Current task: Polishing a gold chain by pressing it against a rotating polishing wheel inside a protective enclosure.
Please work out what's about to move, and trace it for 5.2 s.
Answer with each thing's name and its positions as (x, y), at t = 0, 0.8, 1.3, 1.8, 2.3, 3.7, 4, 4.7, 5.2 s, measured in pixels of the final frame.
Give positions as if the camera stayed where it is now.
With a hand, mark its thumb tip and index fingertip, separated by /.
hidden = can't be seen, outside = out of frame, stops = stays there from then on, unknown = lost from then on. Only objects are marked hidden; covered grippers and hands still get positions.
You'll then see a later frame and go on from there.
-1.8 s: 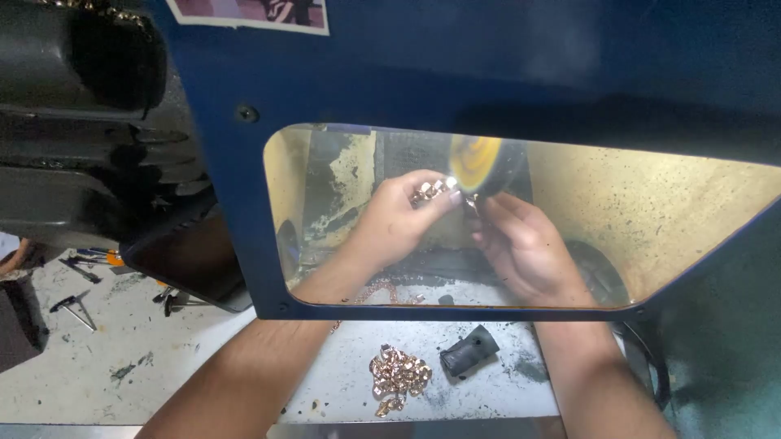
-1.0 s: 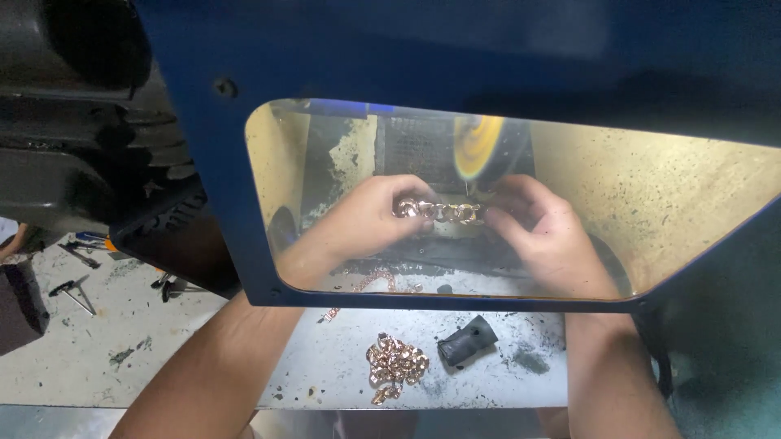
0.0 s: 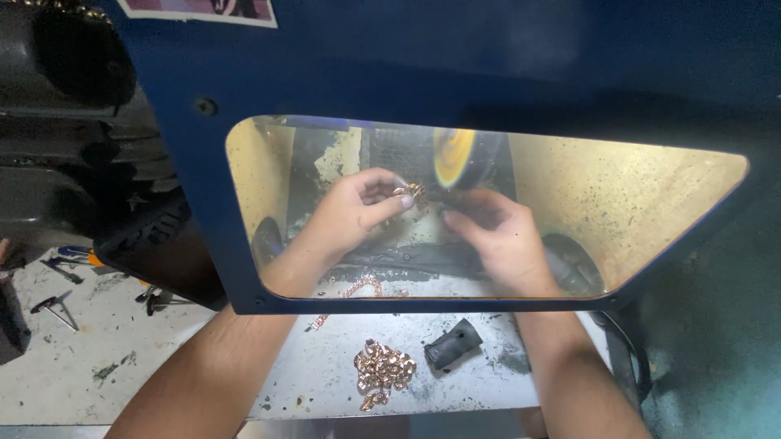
gold link chain: (410, 191) (411, 187) (439, 215) (439, 211) (437, 197) (435, 192) (432, 193) (432, 225) (445, 215)
small dark polishing compound lump: (444, 207) (461, 204) (436, 293) stops
left hand: (413, 202)/(412, 185) (411, 197)/(408, 186) (436, 219)/(436, 209) (434, 214)/(433, 206) (436, 188)/(437, 183) (431, 187)/(432, 181) (425, 190)/(428, 183) (435, 229)/(441, 212) (438, 219)/(441, 204)
right hand: (440, 214)/(453, 195) (460, 201)/(496, 201) (426, 222)/(445, 195) (442, 216)/(448, 199) (449, 189)/(442, 190) (440, 183)/(440, 197) (433, 185)/(432, 197) (449, 224)/(445, 213) (447, 214)/(455, 201)

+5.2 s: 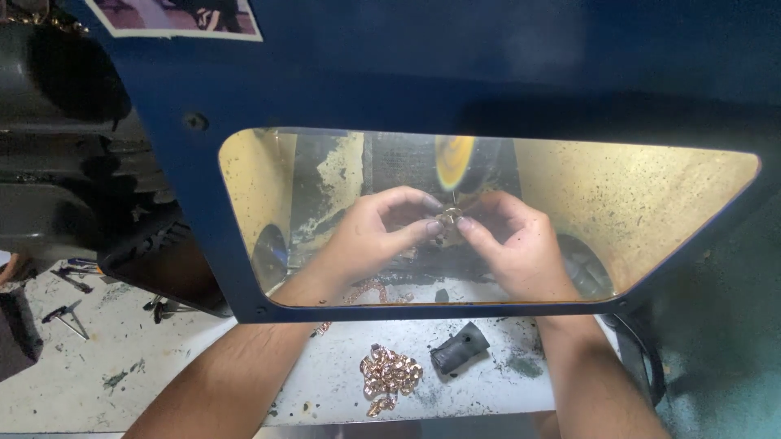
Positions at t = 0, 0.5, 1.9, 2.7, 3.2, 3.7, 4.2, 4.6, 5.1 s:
gold link chain: (448, 218) (447, 202) (446, 211) (440, 219) (450, 221) (436, 213) (435, 188) stops
left hand: (440, 223)/(443, 208) (439, 192)/(440, 186) (442, 198)/(443, 189) (434, 221)/(439, 207) (436, 229)/(445, 215) (437, 216)/(442, 205) (439, 188)/(439, 179) (431, 189)/(436, 186) (430, 188)/(440, 180)
right hand: (449, 217)/(458, 203) (454, 191)/(446, 200) (458, 203)/(453, 207) (430, 238)/(442, 211) (460, 217)/(457, 204) (444, 223)/(446, 217) (460, 196)/(470, 214) (451, 194)/(460, 208) (457, 193)/(464, 216)

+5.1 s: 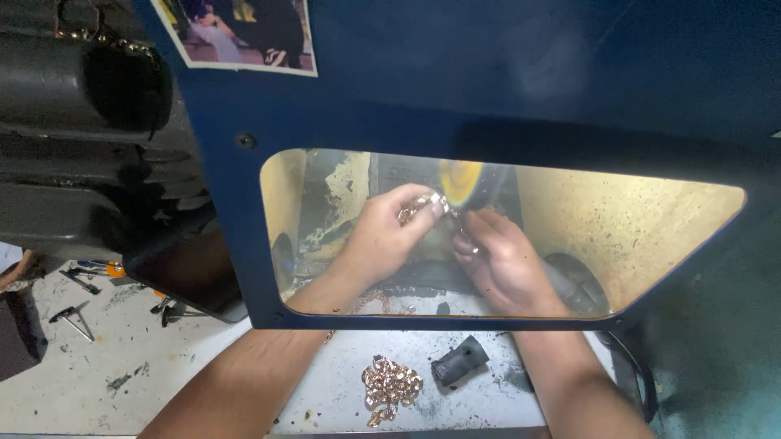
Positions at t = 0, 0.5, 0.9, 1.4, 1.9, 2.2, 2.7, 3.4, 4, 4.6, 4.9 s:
gold link chain: (441, 205) (453, 233) (440, 214) (439, 219) (444, 221) (450, 214) (439, 207) (439, 211) (429, 234) (424, 213) (422, 208)
small dark polishing compound lump: (442, 307) (442, 307) (442, 307) (442, 307) (442, 307) (442, 307) (442, 307) (442, 307) (442, 307) (452, 255) (457, 228)
left hand: (438, 204)/(447, 198) (447, 240)/(463, 239) (443, 221)/(449, 212) (451, 224)/(451, 215) (446, 234)/(424, 190) (453, 217)/(447, 199) (445, 210)/(443, 191) (442, 217)/(442, 201) (429, 238)/(444, 228) (415, 219)/(426, 215) (415, 215)/(424, 214)
right hand: (462, 210)/(468, 232) (461, 218)/(470, 201) (445, 224)/(467, 210) (450, 223)/(448, 212) (460, 220)/(447, 221) (470, 216)/(457, 236) (461, 212)/(470, 230) (458, 212)/(459, 234) (451, 230)/(458, 218) (445, 293)/(430, 271) (458, 233)/(459, 214)

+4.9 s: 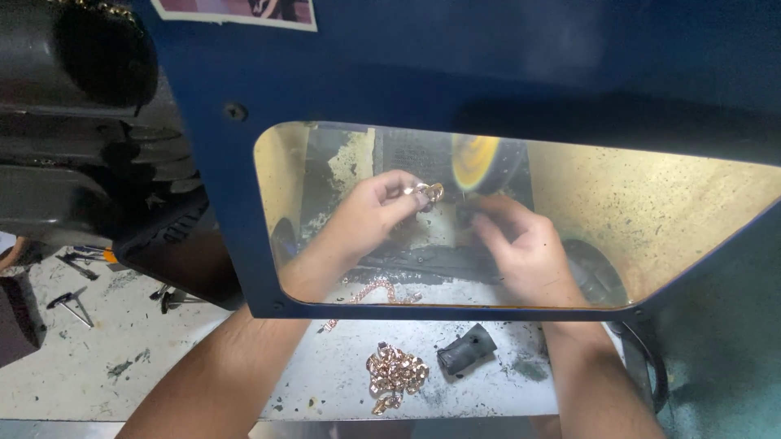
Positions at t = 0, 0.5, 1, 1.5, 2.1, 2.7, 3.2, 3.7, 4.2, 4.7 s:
gold link chain: (428, 193) (426, 192) (427, 190) (452, 216) (459, 203) (449, 191) (465, 219) (459, 218) (449, 210) (459, 207)
small dark polishing compound lump: (465, 213) (458, 199) (490, 197) (443, 297) stops
left hand: (421, 200)/(430, 199) (425, 200)/(431, 194) (427, 199)/(430, 190) (448, 215)/(456, 209) (450, 201)/(452, 194) (451, 192)/(452, 183) (457, 223)/(461, 214) (448, 222)/(453, 212) (444, 213)/(457, 205) (450, 208)/(463, 202)
right hand: (466, 218)/(466, 199) (468, 198)/(492, 191) (493, 203)/(523, 204) (448, 226)/(473, 198) (461, 208)/(459, 208) (465, 194)/(456, 197) (477, 228)/(477, 212) (467, 221)/(468, 208) (458, 223)/(470, 207) (469, 210)/(474, 199)

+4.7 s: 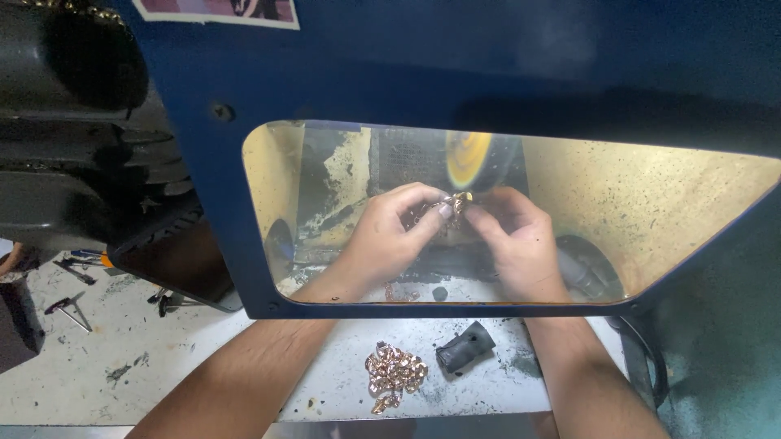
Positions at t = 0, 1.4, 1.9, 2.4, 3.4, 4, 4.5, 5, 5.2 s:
gold link chain: (454, 204) (449, 206) (447, 202) (442, 199) (456, 249) (444, 251) (440, 219) (446, 204) (448, 196)
left hand: (445, 205)/(458, 199) (444, 196)/(457, 189) (442, 195)/(451, 182) (442, 193)/(454, 187) (451, 252)/(456, 249) (439, 252)/(440, 253) (450, 230)/(454, 204) (455, 212)/(454, 202) (457, 201)/(459, 191)
right hand: (464, 206)/(470, 195) (462, 193)/(465, 196) (464, 196)/(473, 202) (450, 185)/(455, 188) (457, 294)/(464, 218) (451, 260)/(459, 242) (461, 228)/(467, 217) (463, 214)/(467, 205) (474, 201)/(470, 200)

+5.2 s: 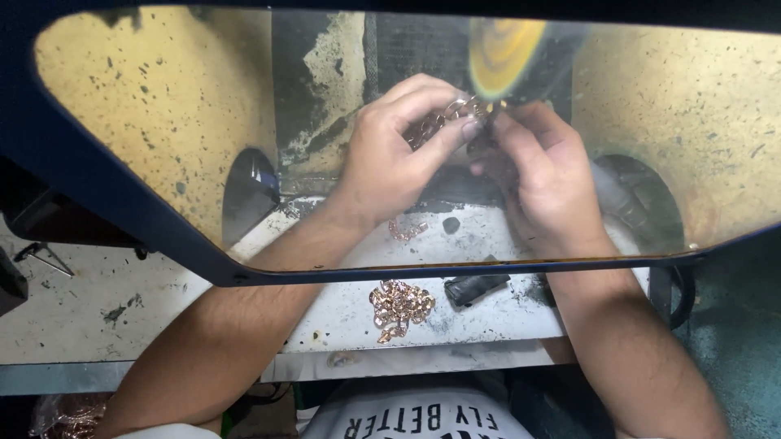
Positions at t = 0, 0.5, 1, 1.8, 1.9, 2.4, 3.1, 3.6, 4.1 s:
gold link chain: (461, 113) (457, 101) (470, 119) (457, 108) (473, 117) (458, 111) (471, 128) (459, 142) (471, 111)
left hand: (473, 122)/(476, 107) (469, 110)/(474, 89) (473, 134)/(476, 99) (469, 107)/(468, 93) (480, 127)/(481, 108) (465, 109)/(467, 88) (463, 124)/(469, 110) (464, 139)/(472, 124) (486, 114)/(491, 104)
right hand: (495, 118)/(490, 116) (486, 106)/(483, 94) (494, 129)/(497, 118) (497, 108)/(499, 123) (501, 125)/(498, 110) (482, 121)/(491, 119) (481, 133)/(491, 123) (484, 144)/(489, 125) (510, 109)/(503, 142)

